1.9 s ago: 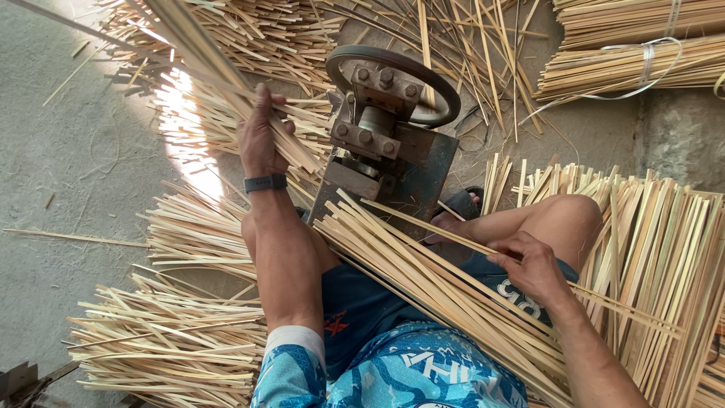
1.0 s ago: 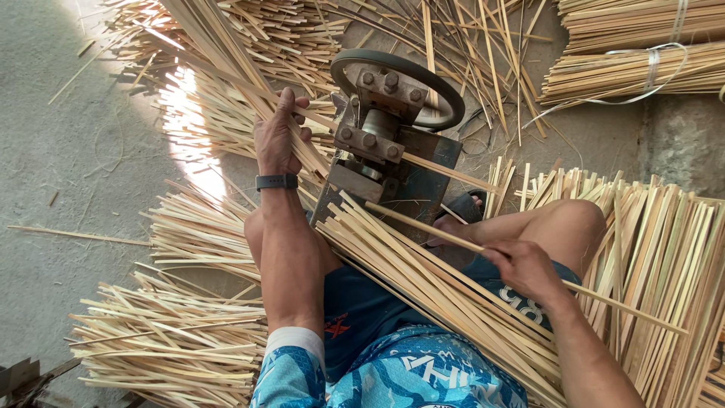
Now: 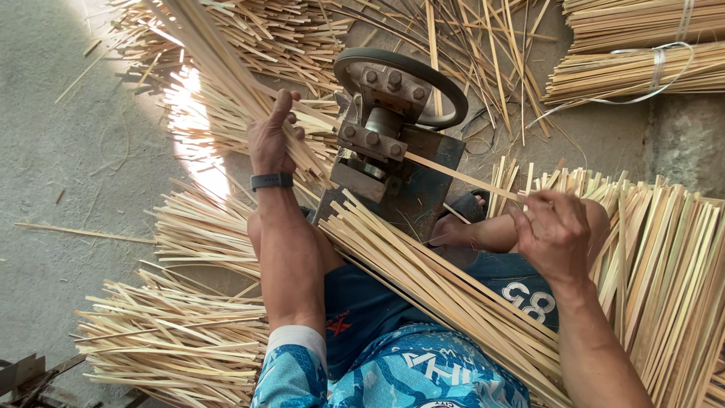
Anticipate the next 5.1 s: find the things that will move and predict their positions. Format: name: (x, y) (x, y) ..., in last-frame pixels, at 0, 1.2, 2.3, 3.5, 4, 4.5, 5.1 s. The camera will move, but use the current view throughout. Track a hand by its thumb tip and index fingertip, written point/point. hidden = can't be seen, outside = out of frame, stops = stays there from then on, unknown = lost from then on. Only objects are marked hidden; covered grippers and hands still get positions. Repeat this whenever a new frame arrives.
thick bunch of bamboo strips: (238, 82) (236, 82) (201, 83) (242, 75) (210, 77) (241, 80) (209, 88)
bamboo strip: hidden hidden hidden (267, 91) (560, 212) (507, 276) hidden
bamboo strip: hidden hidden hidden hidden hidden (304, 112) (559, 218)
left hand: (283, 94)/(279, 90) (287, 99)/(274, 93) (244, 88)/(253, 93) (290, 90)/(289, 89) (252, 88)/(260, 92) (291, 97)/(287, 94) (258, 93)/(260, 94)
right hand: (509, 215)/(512, 204) (559, 207)/(559, 210) (513, 203)/(515, 206) (453, 277)/(455, 269) (528, 204)/(527, 199) (481, 267)/(480, 261) (536, 214)/(536, 207)

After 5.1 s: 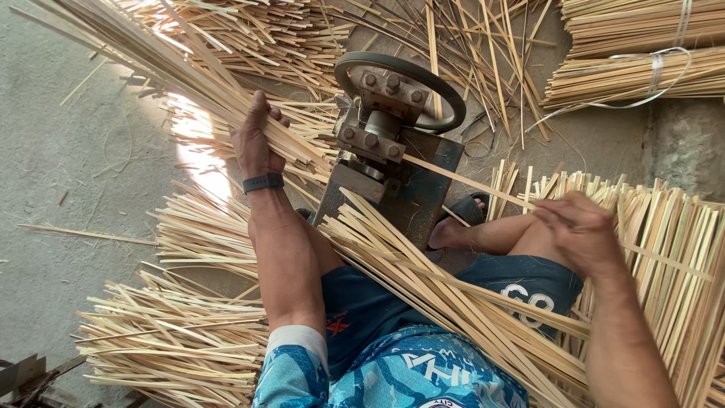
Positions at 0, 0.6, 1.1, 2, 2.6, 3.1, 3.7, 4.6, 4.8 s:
thick bunch of bamboo strips: (210, 91) (230, 84) (207, 89) (231, 88) (231, 88) (233, 86) (233, 83) (228, 90) (234, 89)
bamboo strip: (561, 215) (520, 255) hidden hidden hidden hidden hidden hidden hidden
bamboo strip: hidden hidden (577, 221) (554, 248) hidden hidden hidden hidden hidden
left hand: (258, 94)/(260, 96) (277, 93)/(274, 88) (260, 97)/(254, 89) (268, 95)/(272, 94) (284, 107)/(263, 92) (283, 97)/(281, 92) (262, 93)/(270, 95) (276, 95)/(276, 90) (274, 94)/(279, 90)
right hand: (538, 212)/(537, 204) (511, 260)/(507, 257) (589, 224)/(588, 224) (560, 250)/(568, 248) (588, 225)/(595, 231) (560, 159)/(554, 169) (505, 223)/(501, 217) (505, 173)/(508, 165) (474, 168)/(476, 163)

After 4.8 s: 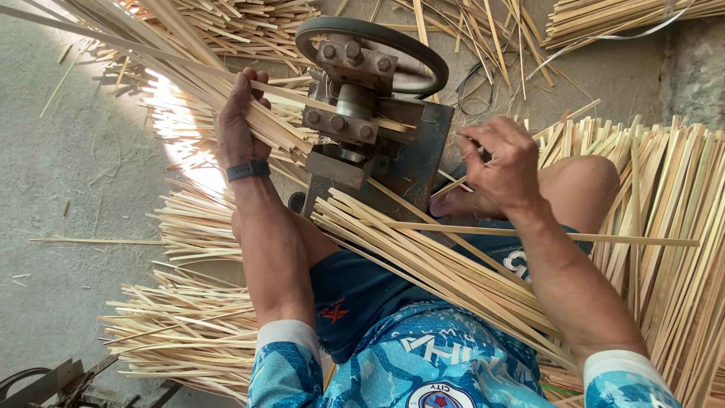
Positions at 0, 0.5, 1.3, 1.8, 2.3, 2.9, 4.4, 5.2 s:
thick bunch of bamboo strips: (198, 77) (162, 79) (167, 76) (173, 75) (87, 169) hidden hidden hidden
small bunch of bamboo strips: hidden hidden hidden hidden hidden hidden (276, 75) (258, 84)
loose stack of bamboo strips: (453, 272) (453, 272) (453, 272) (453, 272) (453, 272) (453, 272) (453, 272) (495, 223)
bamboo strip: (544, 235) (544, 235) (544, 235) (544, 235) (519, 246) (497, 240) hidden hidden
left hand: (241, 78)/(247, 74) (210, 82)/(219, 81) (214, 78)/(222, 78) (216, 80)/(223, 78) (130, 163)/(117, 157) (267, 272)/(238, 288) (279, 60)/(285, 60) (252, 73)/(258, 70)
right hand: (460, 138)/(462, 132) (405, 129)/(413, 121) (426, 133)/(425, 137) (488, 155)/(473, 135) (494, 237)/(490, 225) (510, 233)/(508, 225) (452, 260)/(472, 191) (492, 216)/(496, 202)

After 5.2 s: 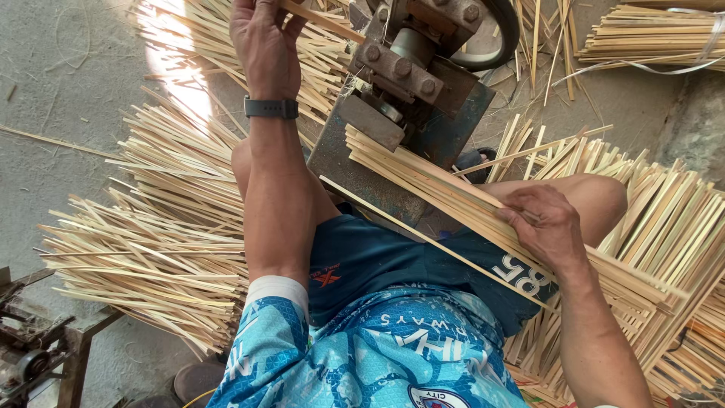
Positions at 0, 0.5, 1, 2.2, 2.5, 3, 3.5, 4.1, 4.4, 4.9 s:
small bunch of bamboo strips: (272, 6) (268, 3) outside outside outside outside outside outside outside outside
bamboo strip: (289, 7) (594, 197) hidden hidden hidden hidden hidden hidden hidden hidden
bamboo strip: hidden hidden hidden (427, 95) (585, 202) hidden hidden hidden hidden hidden
bamboo strip: hidden hidden hidden hidden outside (564, 179) (531, 218) hidden hidden hidden
bamboo strip: hidden hidden hidden hidden hidden hidden hidden (582, 188) (594, 193) (535, 216)
left hand: outside outside outside outside outside outside/(266, 1) outside outside/(263, 7) (277, 2)/(275, 6) outside/(287, 1)
right hand: (497, 213)/(505, 200) (579, 194)/(582, 188) (509, 204)/(508, 203) (506, 207)/(510, 202) (601, 203)/(604, 209) (539, 180)/(559, 167) (531, 220)/(530, 214) (597, 204)/(603, 201) (614, 206)/(623, 204) (517, 213)/(520, 207)

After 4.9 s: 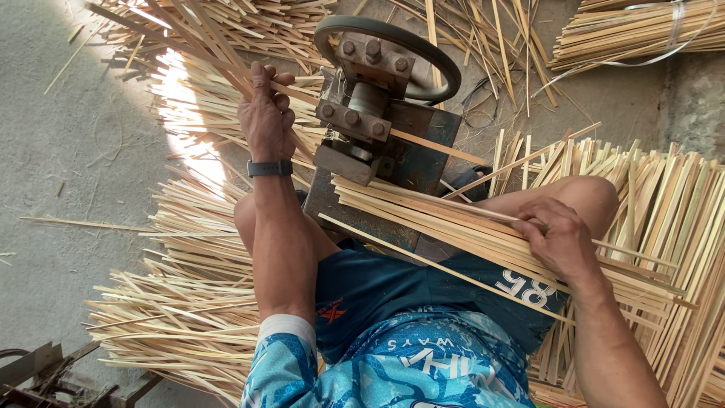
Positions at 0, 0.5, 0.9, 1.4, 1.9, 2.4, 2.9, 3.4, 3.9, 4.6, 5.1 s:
small bunch of bamboo strips: (227, 66) (174, 76) (228, 61) (172, 68) (227, 66) (173, 73) (224, 69) (236, 65) (239, 69) (236, 68) (218, 73)
bamboo strip: (312, 100) (573, 195) (527, 228) hidden hidden hidden hidden hidden hidden hidden hidden
bamboo strip: hidden hidden (321, 100) (578, 199) (537, 223) hidden hidden hidden hidden hidden hidden
bamboo strip: hidden hidden hidden hidden (319, 103) (581, 200) hidden hidden hidden hidden hidden
bamboo strip: hidden hidden hidden hidden hidden hidden hidden (460, 143) (559, 219) hidden hidden
left hand: (256, 64)/(272, 72) (198, 79)/(224, 84) (265, 65)/(270, 76) (198, 78)/(225, 79) (261, 70)/(277, 83) (198, 81)/(224, 83) (262, 72)/(265, 73) (274, 65)/(274, 67) (260, 62)/(269, 73) (263, 71)/(272, 79) (237, 69)/(248, 76)
right hand: (514, 223)/(516, 217) (595, 196)/(601, 201) (504, 230)/(510, 222) (605, 202)/(610, 207) (503, 219)/(504, 209) (583, 198)/(587, 198) (537, 202)/(546, 180) (503, 174)/(515, 153) (553, 219)/(550, 216) (494, 234)/(500, 226) (608, 217)/(610, 217)

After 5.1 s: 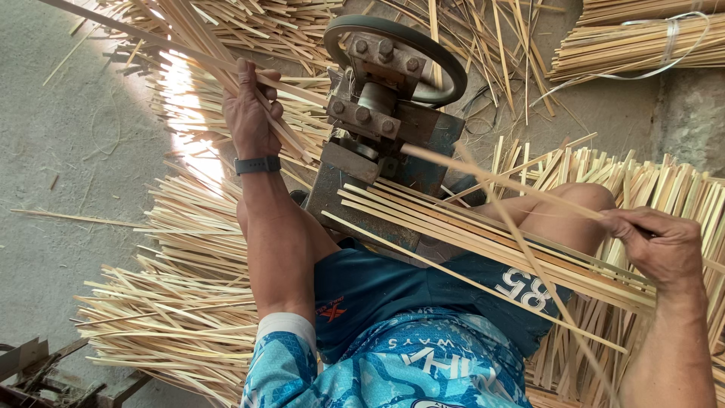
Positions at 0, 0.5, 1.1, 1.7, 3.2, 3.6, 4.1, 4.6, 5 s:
small bunch of bamboo strips: (221, 68) (217, 36) (133, 58) (214, 58) (194, 74) (247, 60) (199, 71) (234, 63) (179, 66)
bamboo strip: (210, 59) (573, 196) hidden hidden hidden hidden hidden hidden hidden
bamboo strip: hidden hidden (472, 167) (543, 251) hidden hidden hidden hidden hidden
bamboo strip: hidden hidden hidden hidden (492, 169) (551, 235) hidden hidden hidden
bamboo strip: hidden hidden hidden hidden hidden (281, 74) (507, 174) (539, 232) (546, 233)
left hand: (240, 65)/(251, 72) (237, 26)/(250, 41) (177, 67)/(195, 85) (242, 54)/(256, 66) (219, 73)/(237, 75) (279, 61)/(281, 67) (230, 72)/(240, 78) (270, 64)/(270, 66) (214, 65)/(223, 72)
right hand: (603, 219)/(605, 219) (588, 203)/(593, 201) (510, 189)/(517, 175) (528, 251)/(526, 245) (506, 195)/(508, 182) (521, 229)/(522, 220) (513, 186)/(514, 176) (536, 234)/(532, 229) (534, 227)/(534, 222)

